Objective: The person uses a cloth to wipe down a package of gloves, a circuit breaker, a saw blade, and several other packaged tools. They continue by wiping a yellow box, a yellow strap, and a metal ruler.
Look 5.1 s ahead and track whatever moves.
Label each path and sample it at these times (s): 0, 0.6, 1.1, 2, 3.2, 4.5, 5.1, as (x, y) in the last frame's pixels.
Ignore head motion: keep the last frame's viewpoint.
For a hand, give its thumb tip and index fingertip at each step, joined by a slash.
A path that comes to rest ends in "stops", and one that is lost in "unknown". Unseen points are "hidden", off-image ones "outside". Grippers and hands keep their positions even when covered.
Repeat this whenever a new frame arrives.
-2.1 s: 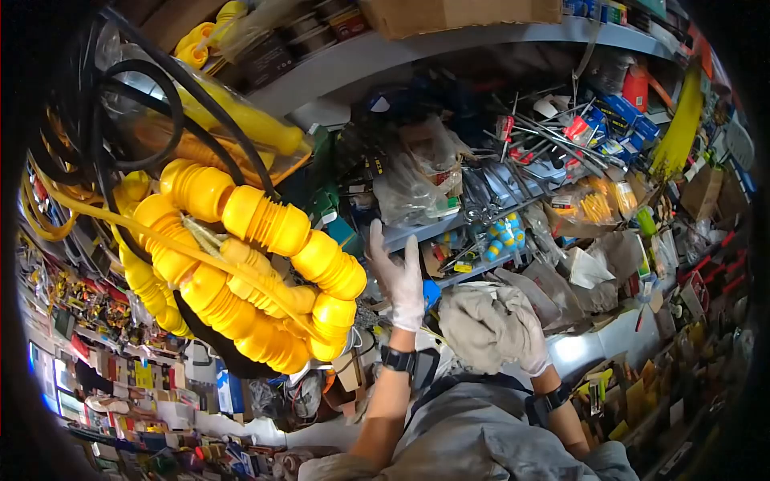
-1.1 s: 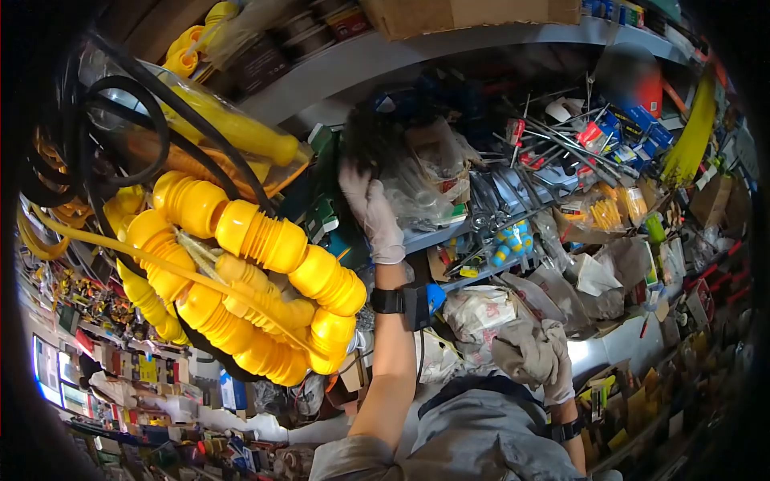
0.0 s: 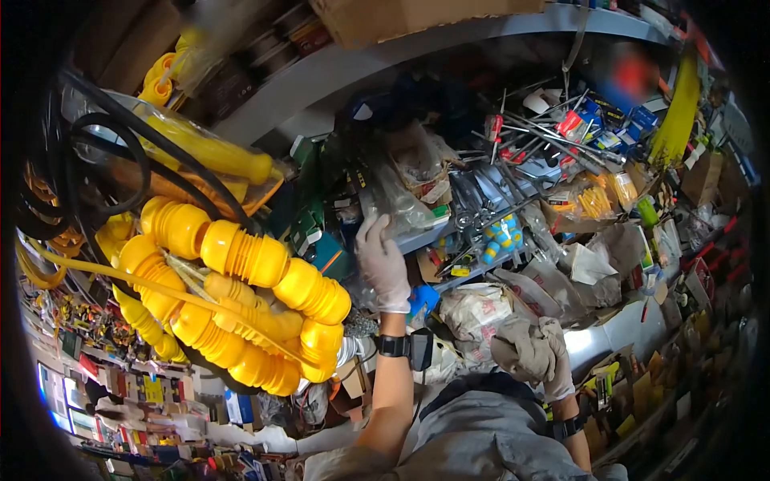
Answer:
beige wiping cloth: (525, 349) (539, 321) (387, 267) (530, 377) hidden (725, 281) (737, 284)
left hand: (385, 234)/(385, 218) (533, 348)/(529, 302) (399, 267)/(370, 258) (513, 351)/(520, 349) (642, 340)/(636, 342) (716, 265)/(717, 276) (727, 272)/(728, 287)
right hand: (554, 335)/(543, 324) (568, 332)/(553, 305) (561, 364)/(556, 353) (528, 397)/(554, 376) (699, 432)/(690, 437) unknown

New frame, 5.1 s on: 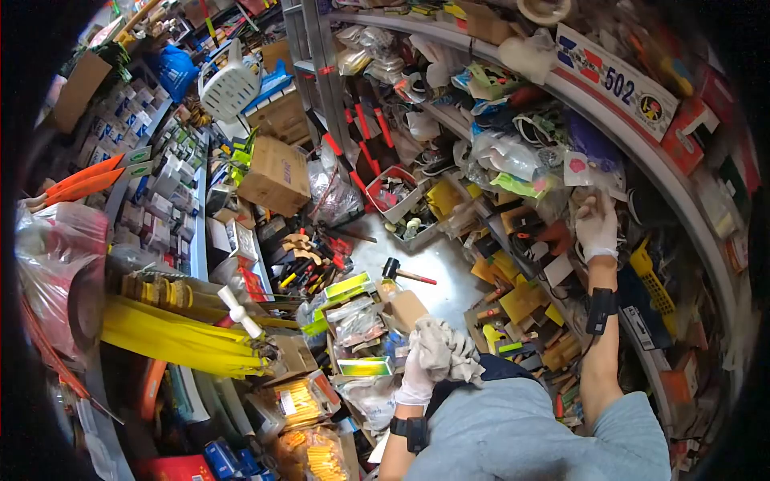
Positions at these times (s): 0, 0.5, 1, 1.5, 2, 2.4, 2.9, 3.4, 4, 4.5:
beige wiping cloth: (448, 350) (477, 336) (365, 335) (359, 334) stops
package of purple gloves: (594, 154) (588, 157) (572, 156) (593, 160) (530, 193) (482, 194) (486, 210) (455, 202) (454, 192) (467, 180)
left hand: (415, 331)/(439, 326) (450, 326)/(464, 316) (347, 339)/(353, 335) (352, 330)/(346, 335) (461, 198)/(495, 197) (462, 200)/(457, 185) (466, 225)/(467, 199) (445, 218)/(454, 194) (472, 252)/(452, 224) (460, 259)/(456, 247)
right hand: (604, 192)/(597, 188) (596, 184)/(586, 179) (593, 199)/(579, 184) (605, 186)/(597, 177) (546, 259)/(534, 275) (534, 259)/(529, 262) (535, 219)/(513, 211) (517, 242)/(495, 227) (503, 234)/(491, 217) (484, 194)/(480, 185)

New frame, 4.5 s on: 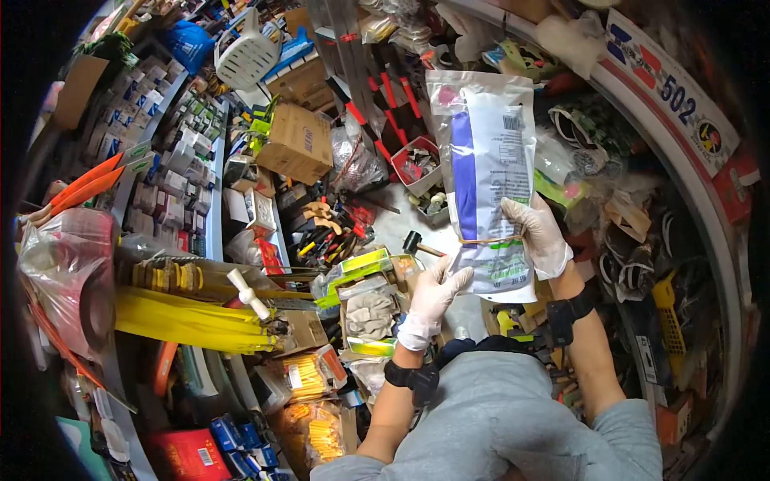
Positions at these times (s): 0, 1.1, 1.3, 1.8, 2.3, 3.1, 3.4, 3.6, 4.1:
package of purple gloves: (487, 183) (466, 199) (458, 203) (464, 175) (465, 193) (471, 200) (448, 218) (455, 234) (472, 236)
left hand: (469, 270)/(468, 253) (430, 251)/(439, 244) (431, 231)/(438, 223) (469, 254)/(466, 220) (421, 251)/(430, 241) (433, 269)/(437, 260) (441, 261)/(446, 251) (445, 261)/(450, 249) (459, 263)/(464, 248)
right hand: (506, 201)/(502, 188) (488, 206)/(480, 200) (489, 201)/(471, 200) (464, 218)/(460, 195) (484, 209)/(475, 200) (496, 207)/(481, 200) (477, 232)/(460, 226) (524, 205)/(514, 198) (539, 236)/(534, 222)

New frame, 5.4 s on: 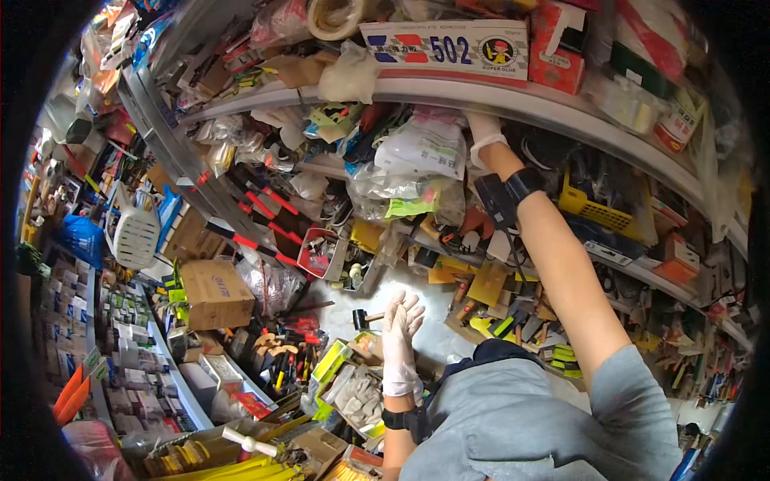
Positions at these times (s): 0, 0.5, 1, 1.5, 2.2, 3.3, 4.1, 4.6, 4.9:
beige wiping cloth: (359, 397) (359, 397) (359, 397) (359, 397) (359, 397) (359, 397) (350, 400) (370, 352) (335, 368)
left hand: (400, 304)/(401, 292) (418, 293)/(421, 284) (429, 292)/(433, 285) (411, 308)/(415, 300) (419, 305)/(427, 298) (392, 414)/(371, 415) (349, 409)/(350, 405) (375, 362)/(372, 353) (315, 371)/(331, 359)
right hand: (458, 131)/(462, 104) (511, 163)/(523, 141) (601, 189)/(613, 172) (620, 189)/(622, 174) (580, 169)/(580, 150) (461, 209)/(452, 183) (395, 358)/(378, 327) (362, 360)/(357, 342) (388, 191)/(372, 156)

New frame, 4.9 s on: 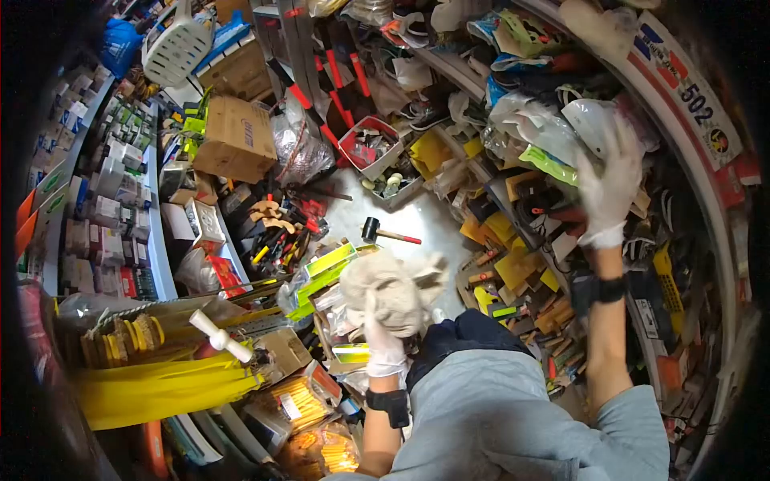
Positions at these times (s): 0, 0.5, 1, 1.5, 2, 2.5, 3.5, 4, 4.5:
beige wiping cloth: (389, 292) (354, 307) (370, 222) (375, 196) (382, 183) (368, 158) (332, 104) (328, 89) (329, 96)
left hand: (368, 289)/(386, 279) (331, 314)/(346, 300) (355, 218)/(371, 213) (359, 188)/(372, 189) (364, 174)/(381, 175) (355, 147)/(363, 150) (318, 95)/(332, 99) (316, 79)/(330, 83) (320, 87)/(329, 92)
right hand: (583, 150)/(605, 113) (588, 137)/(597, 101) (549, 151)/(559, 114) (489, 119)/(482, 88) (491, 111)/(489, 78) (478, 90)/(478, 59) outside outside outside

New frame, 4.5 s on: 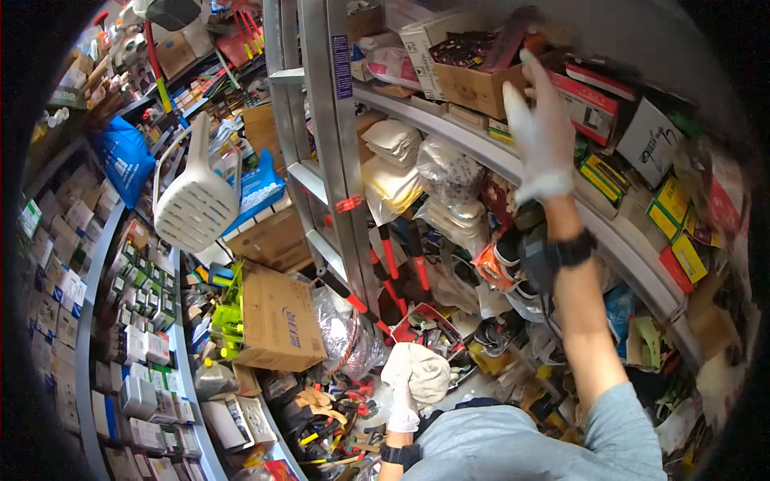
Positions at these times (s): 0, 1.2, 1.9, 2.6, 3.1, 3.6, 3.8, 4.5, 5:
beige wiping cloth: (417, 373) (385, 342) (387, 342) (396, 345) (400, 356) (400, 361) (390, 367) (407, 371) (385, 367)
long red saw blade package: (508, 42) (419, 202) (382, 305) (403, 316) (408, 326) (402, 331) (391, 338) (407, 345) (405, 330)
left hand: (408, 368)/(414, 360) (349, 339)/(373, 323) (375, 345)/(388, 329) (389, 342)/(405, 327) (396, 352)/(401, 339) (393, 355)/(396, 341) (387, 360)/(387, 346) (401, 365)/(399, 345) (392, 364)/(389, 357)
right hand: (511, 89)/(530, 59) (461, 254)/(473, 203) (445, 356)/(433, 331) (453, 353)/(440, 332) (456, 355)/(443, 340) (452, 351)/(439, 342) (443, 353)/(429, 346) (452, 349)/(441, 343) (436, 357)/(433, 332)

